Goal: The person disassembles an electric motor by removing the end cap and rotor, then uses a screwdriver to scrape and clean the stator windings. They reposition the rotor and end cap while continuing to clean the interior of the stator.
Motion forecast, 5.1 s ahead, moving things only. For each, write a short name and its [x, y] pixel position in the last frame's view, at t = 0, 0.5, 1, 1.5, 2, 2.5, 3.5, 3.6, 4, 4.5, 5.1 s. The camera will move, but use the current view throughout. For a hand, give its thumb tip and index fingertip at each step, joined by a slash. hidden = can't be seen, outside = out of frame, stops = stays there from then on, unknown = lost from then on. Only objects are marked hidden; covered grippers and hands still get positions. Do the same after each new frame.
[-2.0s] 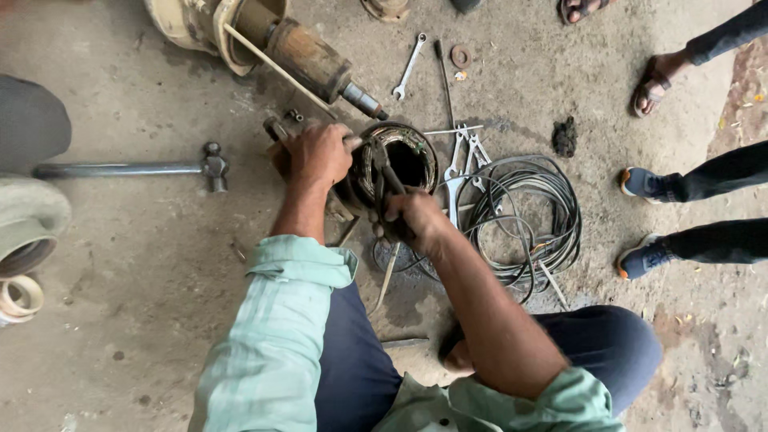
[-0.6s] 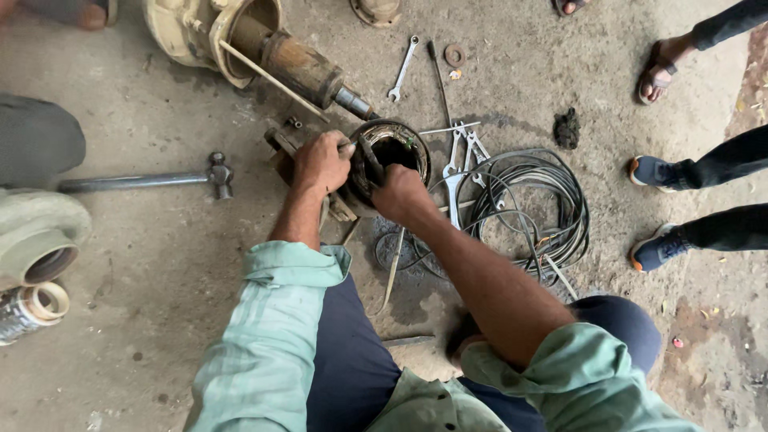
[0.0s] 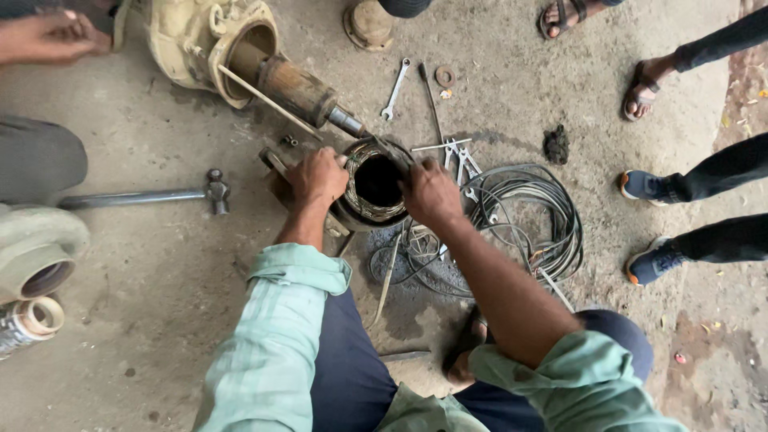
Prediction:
dark-handled pliers: [397, 160] [381, 169] [379, 176] [364, 173] [356, 174] [371, 221] [363, 175] [359, 174] [360, 171] [361, 166] [376, 187]
motor end cap with cable: [283, 178] [280, 195] [277, 193] [282, 185] [274, 185] [269, 175] [273, 179] [277, 178] [276, 182] [272, 171] [287, 154]
left hand: [342, 159]/[334, 162] [332, 163]/[323, 162] [330, 160]/[321, 147] [339, 162]/[329, 149] [336, 166]/[326, 149] [333, 164]/[324, 151] [337, 172]/[334, 167] [336, 165]/[337, 165] [335, 159]/[335, 163] [326, 152]/[328, 138] [350, 152]/[348, 144]
right hand: [403, 182]/[414, 176] [399, 189]/[399, 178] [402, 201]/[403, 173] [389, 191]/[394, 168] [365, 200]/[360, 190] [381, 252]/[365, 236] [388, 201]/[395, 176] [390, 203]/[395, 174] [394, 184]/[405, 180] [378, 197]/[366, 191] [406, 212]/[378, 199]

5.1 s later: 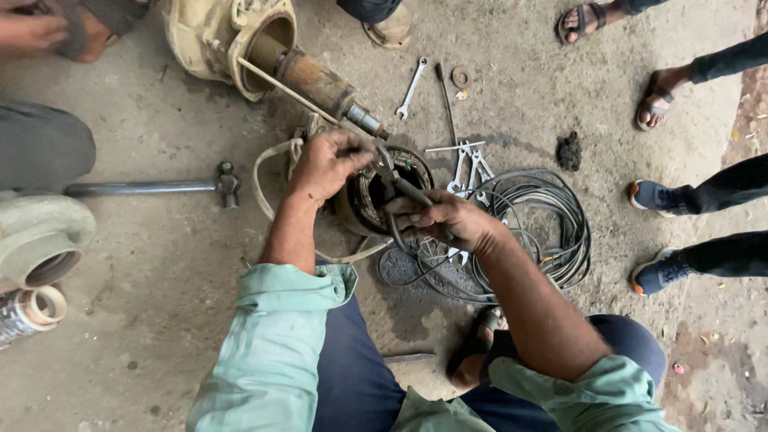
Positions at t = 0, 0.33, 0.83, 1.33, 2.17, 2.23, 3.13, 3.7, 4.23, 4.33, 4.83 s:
dark-handled pliers: [395, 188] [398, 176] [385, 176] [391, 175] [410, 177] [408, 176] [403, 131] [441, 253] [441, 217] [419, 215] [406, 156]
motor end cap with cable: [305, 150] [306, 152] [309, 154] [311, 155] [310, 157] [308, 156] [304, 161] [304, 169] [297, 162] [301, 161] [305, 161]
left hand: [369, 151]/[367, 143] [341, 167]/[351, 143] [344, 166]/[356, 136] [350, 154]/[358, 132] [353, 153]/[357, 142] [352, 152]/[354, 137] [346, 146]/[342, 132] [362, 138]/[347, 130] [357, 151]/[354, 142] [360, 142]/[358, 136] [367, 142]/[363, 137]
right hand: [425, 216]/[395, 200] [423, 202]/[427, 193] [413, 210]/[420, 189] [417, 185]/[428, 177] [430, 191]/[424, 185] [421, 195]/[419, 186] [411, 158]/[422, 155] [438, 274]/[443, 275] [439, 241]/[434, 238] [423, 244]/[426, 235] [429, 184]/[425, 166]

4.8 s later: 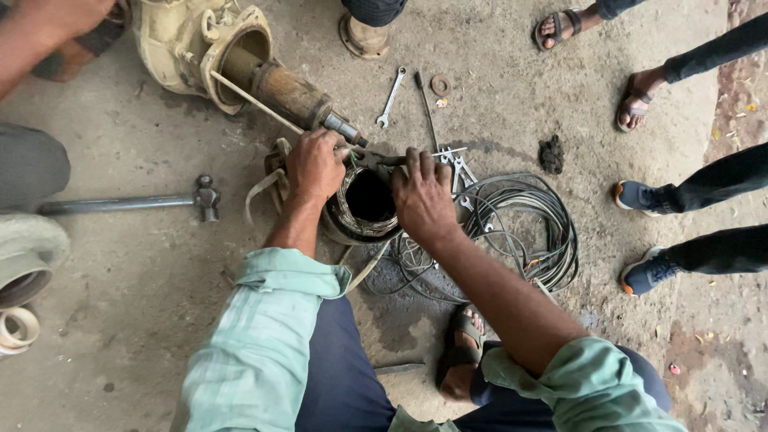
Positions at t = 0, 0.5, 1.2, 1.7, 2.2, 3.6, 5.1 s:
dark-handled pliers: [384, 163] [373, 159] [367, 176] [362, 188] [359, 186] [359, 189] [357, 208]
motor end cap with cable: [282, 172] [284, 171] [274, 156] [281, 170] [274, 175] [273, 174] [268, 178]
left hand: [344, 151]/[340, 146] [347, 158]/[342, 148] [335, 160]/[328, 150] [343, 176]/[335, 158] [342, 159]/[333, 149] [339, 174]/[332, 161] [326, 167]/[326, 160]
right hand: [408, 190]/[403, 173] [397, 165]/[398, 153] [365, 171]/[374, 150] [364, 203]/[369, 189] [386, 200]/[371, 196] [375, 203]/[360, 203] [357, 221]/[342, 224]

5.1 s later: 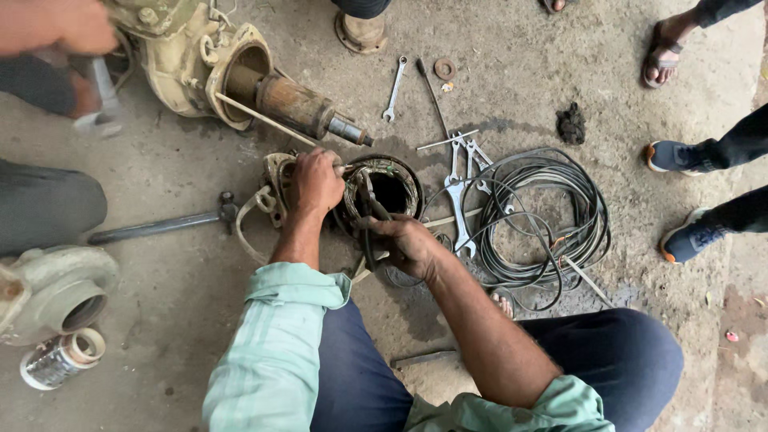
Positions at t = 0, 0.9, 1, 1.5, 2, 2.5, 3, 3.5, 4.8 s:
dark-handled pliers: [368, 208] [360, 183] [362, 178] [361, 212] [354, 204] [355, 193] [352, 205] [358, 204] [356, 184]
left hand: [337, 170]/[336, 163] [347, 171]/[342, 163] [339, 174]/[336, 162] [338, 159]/[326, 151] [341, 156]/[327, 138] [344, 163]/[332, 146] [340, 163]/[328, 146] [337, 159]/[325, 144] [340, 176]/[330, 158]
right hand: [370, 221]/[357, 225] [359, 179]/[352, 203] [358, 196]/[371, 211] [367, 218]/[356, 227] [364, 204]/[342, 221] [368, 187]/[344, 208] [364, 210]/[344, 224] [367, 202]/[346, 221] [353, 206]/[363, 204]

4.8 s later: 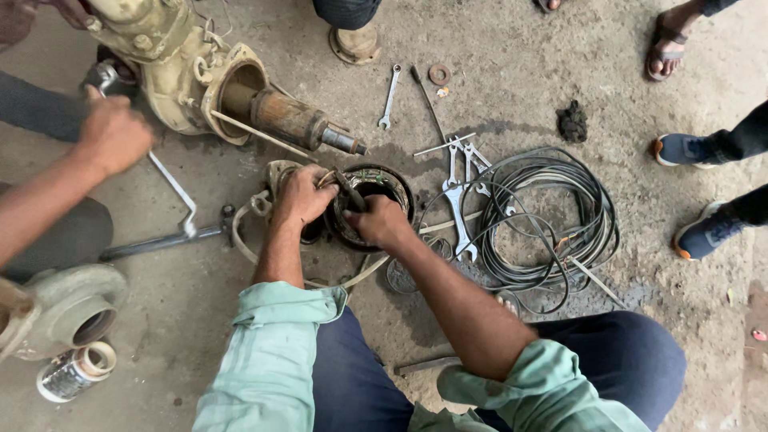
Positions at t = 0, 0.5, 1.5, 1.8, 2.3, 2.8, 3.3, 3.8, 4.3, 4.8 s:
cylindrical motor stator with windings: [373, 202] [373, 202] [373, 202] [373, 202] [373, 202] [370, 203] [380, 201] [383, 206] [378, 207] [364, 232]
dark-handled pliers: [350, 193] [365, 191] [400, 338] [451, 307] [445, 327] stops
motor end cap with cable: [283, 196] [289, 196] [265, 219] stops
left hand: [336, 185]/[325, 169] [337, 183]/[333, 176] [184, 218]/[166, 216] [240, 246]/[225, 244] [261, 247]/[225, 242] [262, 269]/[235, 272] [217, 314]/[194, 298] [327, 272]/[290, 264] [364, 215]/[330, 181] [357, 243]/[330, 206]
right hand: [348, 215]/[359, 212] [356, 191]/[360, 212] [414, 352]/[424, 343] [453, 322]/[465, 320] [448, 262]/[461, 253] [392, 252]/[388, 226] [392, 252]/[381, 226] [383, 248]/[378, 219] [395, 186]/[392, 170] [383, 205]/[368, 178]

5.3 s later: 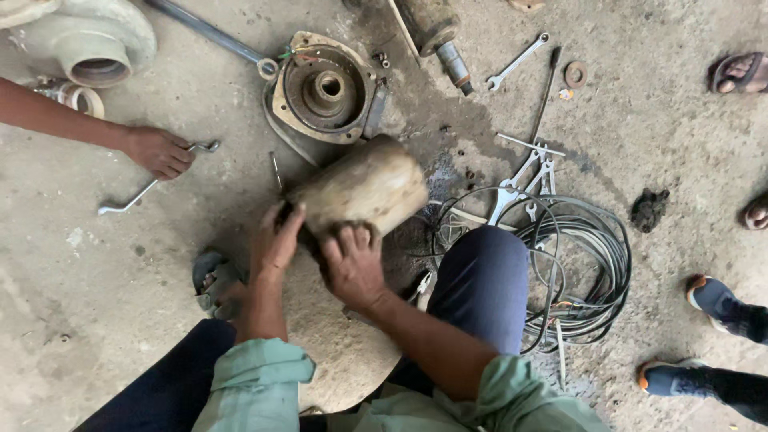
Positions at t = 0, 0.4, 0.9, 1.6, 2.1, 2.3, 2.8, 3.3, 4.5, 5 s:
cylindrical motor stator with windings: [358, 194] [335, 210] [345, 232] [291, 293] [271, 294] [271, 282] [262, 289] [262, 289] [265, 290] [230, 275]
green-handled screwdriver: [277, 174] [277, 174] [277, 174] [277, 174] [277, 174] [277, 174] [277, 174] [239, 197] [360, 204] [348, 199]
left hand: [300, 209]/[280, 206] [296, 219]/[287, 211] [305, 256]/[300, 257] [231, 270]/[244, 275] [232, 264]/[232, 262] [232, 258]/[226, 254] [214, 234]/[201, 228] [253, 216]/[236, 212] [262, 255]/[302, 224] [214, 245]/[223, 220]
right hand: [321, 258]/[329, 234] [365, 185]/[397, 163] [380, 181]/[397, 187] [281, 368]/[285, 321] [303, 253]/[292, 240] [336, 205]/[335, 193] [332, 257]/[338, 253] [343, 273]/[352, 258] [352, 222]/[356, 212] [343, 219]/[352, 210]

